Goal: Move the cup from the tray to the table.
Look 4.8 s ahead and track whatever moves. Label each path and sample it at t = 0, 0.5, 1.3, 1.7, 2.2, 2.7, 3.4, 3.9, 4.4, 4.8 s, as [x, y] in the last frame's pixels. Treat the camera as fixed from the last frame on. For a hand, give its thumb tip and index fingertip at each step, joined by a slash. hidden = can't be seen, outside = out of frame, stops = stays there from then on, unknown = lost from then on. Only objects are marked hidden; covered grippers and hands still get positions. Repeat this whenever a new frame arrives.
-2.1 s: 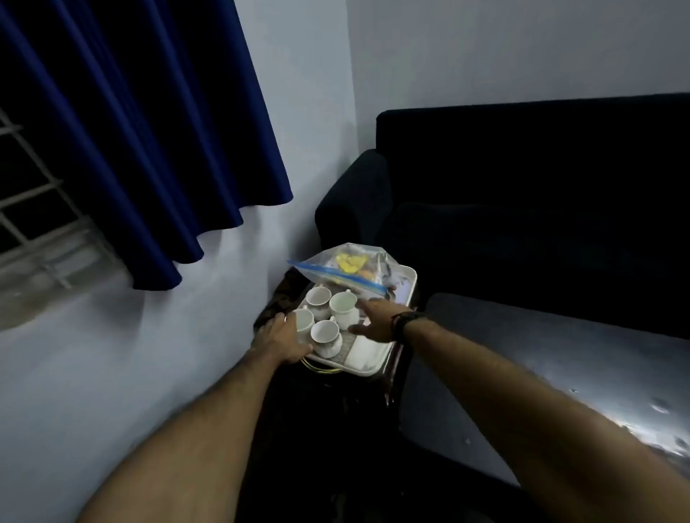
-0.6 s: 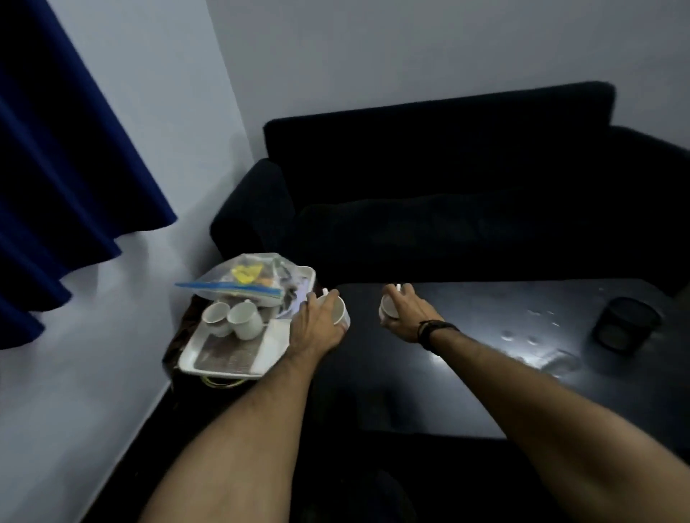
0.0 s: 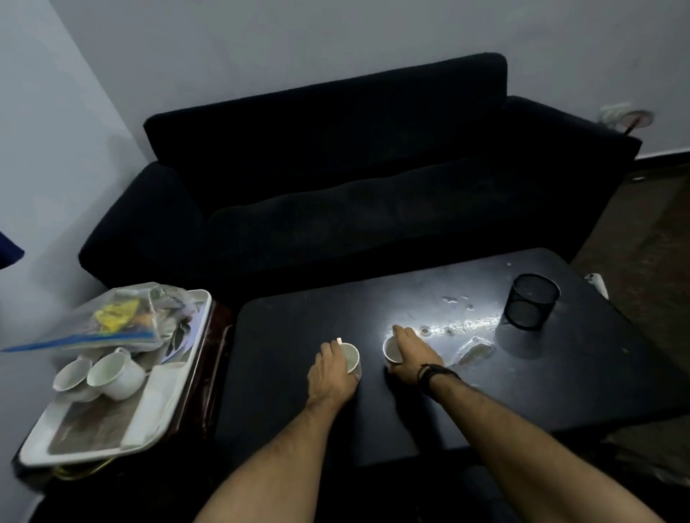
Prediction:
white rounded cup: [77, 380] [77, 380] [77, 380] [77, 380] [81, 368] [85, 384] [258, 308] [336, 288] [346, 309] [346, 309]
white straight-sided mug: [116, 375] [116, 375] [116, 375] [116, 375] [103, 369] [105, 386] [333, 283] [392, 280] [374, 303] [375, 303]
left hand: [359, 367]/[336, 340] [358, 360]/[339, 332] [221, 362]/[190, 341] [86, 394]/[58, 381] [101, 389]/[81, 360] [82, 403]/[73, 364] [269, 310]/[249, 288] [347, 289]/[330, 270] [355, 310]/[342, 293] [357, 314]/[340, 288]
right hand: [387, 363]/[395, 335] [383, 347]/[394, 319] [265, 342]/[276, 320] [128, 400]/[140, 366] [104, 387]/[98, 354] [100, 405]/[93, 367] [323, 299]/[327, 266] [386, 291]/[388, 264] [370, 308]/[367, 291] [372, 312]/[368, 291]

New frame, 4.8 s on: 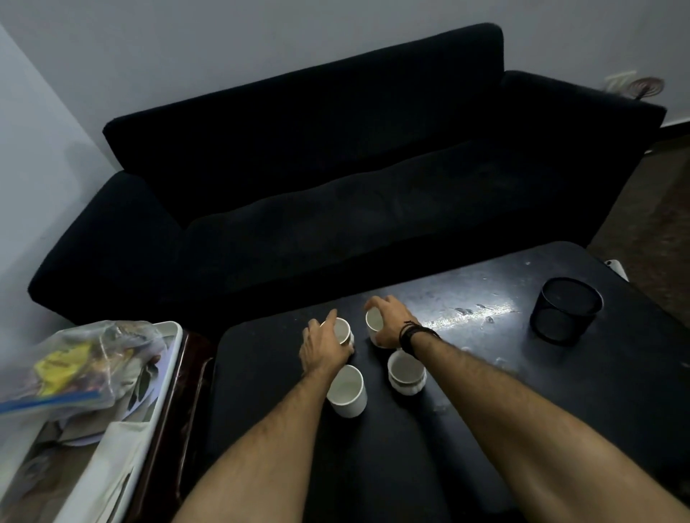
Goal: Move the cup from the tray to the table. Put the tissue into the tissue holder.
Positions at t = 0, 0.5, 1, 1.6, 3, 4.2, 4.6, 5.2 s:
folded white tissues: [106, 472] [106, 472] [106, 472] [106, 472] [252, 352] [596, 287] [598, 292] [577, 287]
left hand: [355, 340]/[333, 309] [298, 348]/[266, 332] [165, 434]/[137, 414] [76, 510]/[64, 511] [256, 371]/[270, 377] [492, 393]/[465, 349] [489, 391]/[466, 349] [485, 390]/[463, 347]
right hand: [373, 335]/[367, 310] [349, 340]/[347, 300] [228, 427]/[227, 377] [127, 508]/[130, 455] [295, 367]/[300, 366] [643, 274]/[620, 259] [629, 260]/[612, 261] [591, 291]/[600, 263]

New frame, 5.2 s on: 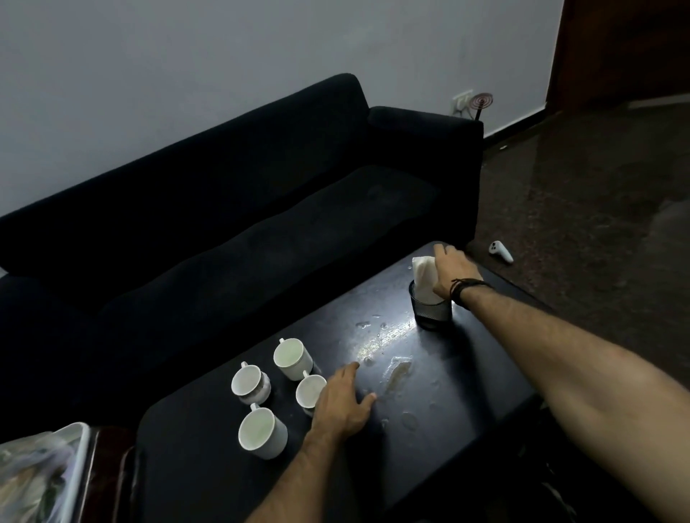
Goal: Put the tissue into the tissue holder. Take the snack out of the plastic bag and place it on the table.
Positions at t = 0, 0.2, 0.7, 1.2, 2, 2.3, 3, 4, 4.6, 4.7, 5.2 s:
clear zip bag with blue seal: [30, 477] [30, 477] [30, 477] [30, 477] [30, 477] [20, 473] [54, 508] [69, 496] [154, 404] [183, 421] [217, 479]
yellow snack packet: outside outside outside outside outside outside outside hidden [95, 502] outside outside
left hand: [375, 391]/[356, 358] [369, 389]/[350, 358] [256, 441]/[233, 408] outside outside outside outside outside outside outside outside
right hand: [439, 282]/[440, 258] [412, 277]/[415, 238] [266, 376]/[252, 318] outside/[11, 495] outside outside outside outside outside [14, 501]/outside [122, 522]/outside

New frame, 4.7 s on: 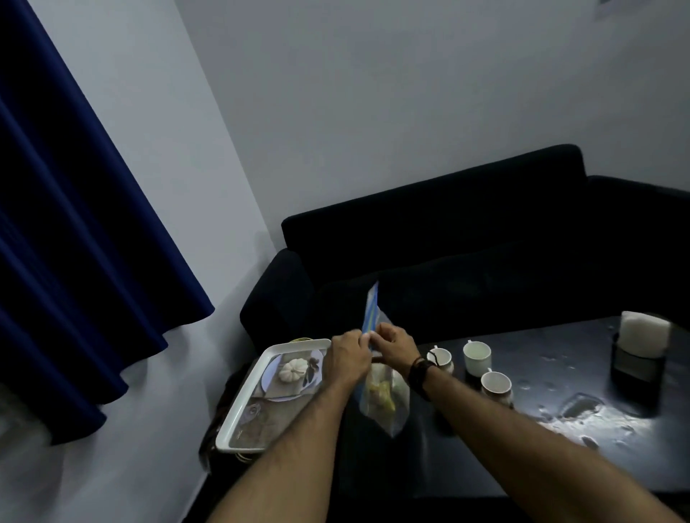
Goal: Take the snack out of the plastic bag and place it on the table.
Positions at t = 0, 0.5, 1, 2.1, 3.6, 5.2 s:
clear zip bag with blue seal: [382, 369] [395, 421] [397, 425] [422, 440] [411, 441] [401, 416]
yellow snack packet: [384, 395] [393, 453] [400, 427] [414, 446] [407, 409] [492, 423]
left hand: [367, 330]/[362, 346] [388, 374]/[388, 389] [372, 391]/[362, 412] [425, 423]/[401, 436] [388, 393]/[377, 403] [384, 377]/[388, 385]
right hand: [369, 335]/[376, 345] [396, 377]/[408, 389] [431, 399]/[448, 411] [427, 447]/[409, 414] [404, 415]/[396, 404] [502, 433]/[503, 410]

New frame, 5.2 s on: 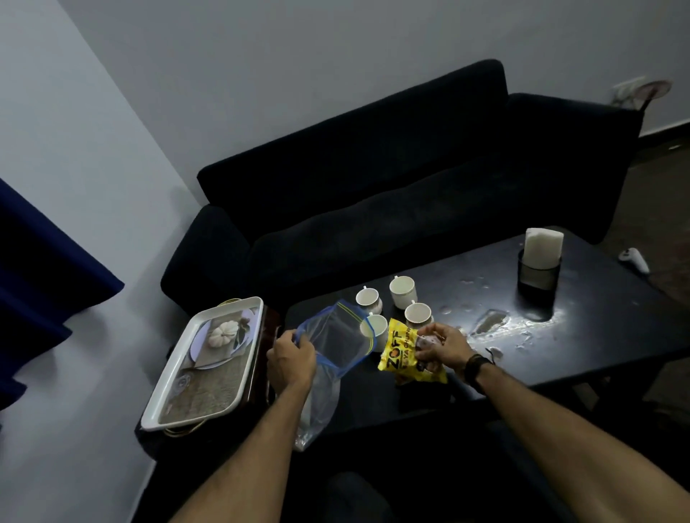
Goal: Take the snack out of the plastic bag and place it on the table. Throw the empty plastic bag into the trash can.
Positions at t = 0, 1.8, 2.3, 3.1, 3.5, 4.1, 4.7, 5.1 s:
clear zip bag with blue seal: [328, 361] [355, 401] [304, 368] [362, 328] [412, 297] [524, 268] outside outside
green and yellow snack packet: hidden [328, 395] [336, 340] [477, 337] [483, 340] stops
dark red snack packet: [415, 373] [428, 365] stops
left hand: [300, 330]/[306, 337] [308, 399]/[316, 399] [264, 397]/[266, 401] [311, 345]/[322, 339] [350, 307]/[364, 304] [550, 328]/[559, 305] outside [685, 468]/[680, 454]
right hand: [418, 361]/[420, 340] [316, 397]/[327, 374] [334, 338]/[331, 310] [478, 329]/[517, 329] [470, 275]/[459, 274] [544, 266]/[521, 266] outside outside

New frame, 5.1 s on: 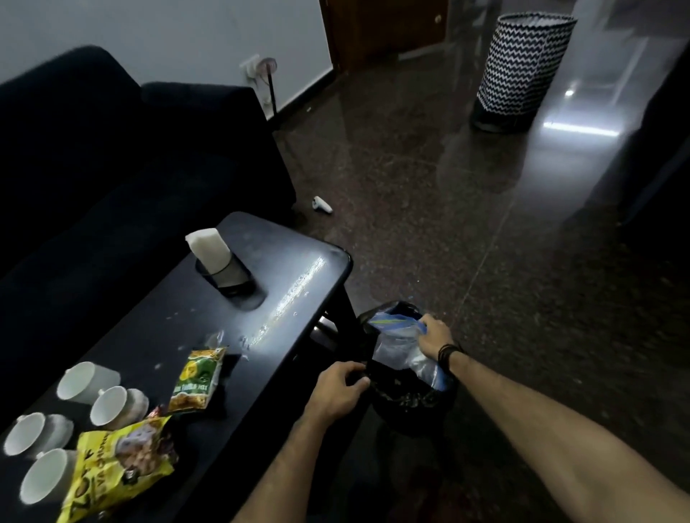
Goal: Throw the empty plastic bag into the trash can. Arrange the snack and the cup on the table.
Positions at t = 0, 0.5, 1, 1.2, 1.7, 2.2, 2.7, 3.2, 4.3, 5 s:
clear zip bag with blue seal: [405, 345] [407, 344] [399, 374] [399, 374] hidden hidden hidden hidden hidden hidden
yellow snack packet: [116, 466] [116, 466] [116, 466] [116, 466] [118, 464] [115, 455] [102, 470] outside outside outside
green and yellow snack packet: [197, 381] [197, 381] [197, 381] [197, 381] [185, 383] [200, 386] [199, 375] [19, 521] outside outside
left hand: [367, 378]/[364, 365] [364, 378]/[359, 368] [329, 376]/[319, 359] [279, 391]/[271, 371] [79, 493]/[51, 481] [162, 449]/[89, 442] outside/[36, 478] outside outside outside
right hand: [425, 332]/[422, 333] [398, 376]/[400, 348] [374, 322]/[370, 297] [321, 325]/[311, 299] [136, 432]/[157, 369] [190, 428]/[182, 399] [190, 419]/[178, 397] outside outside outside

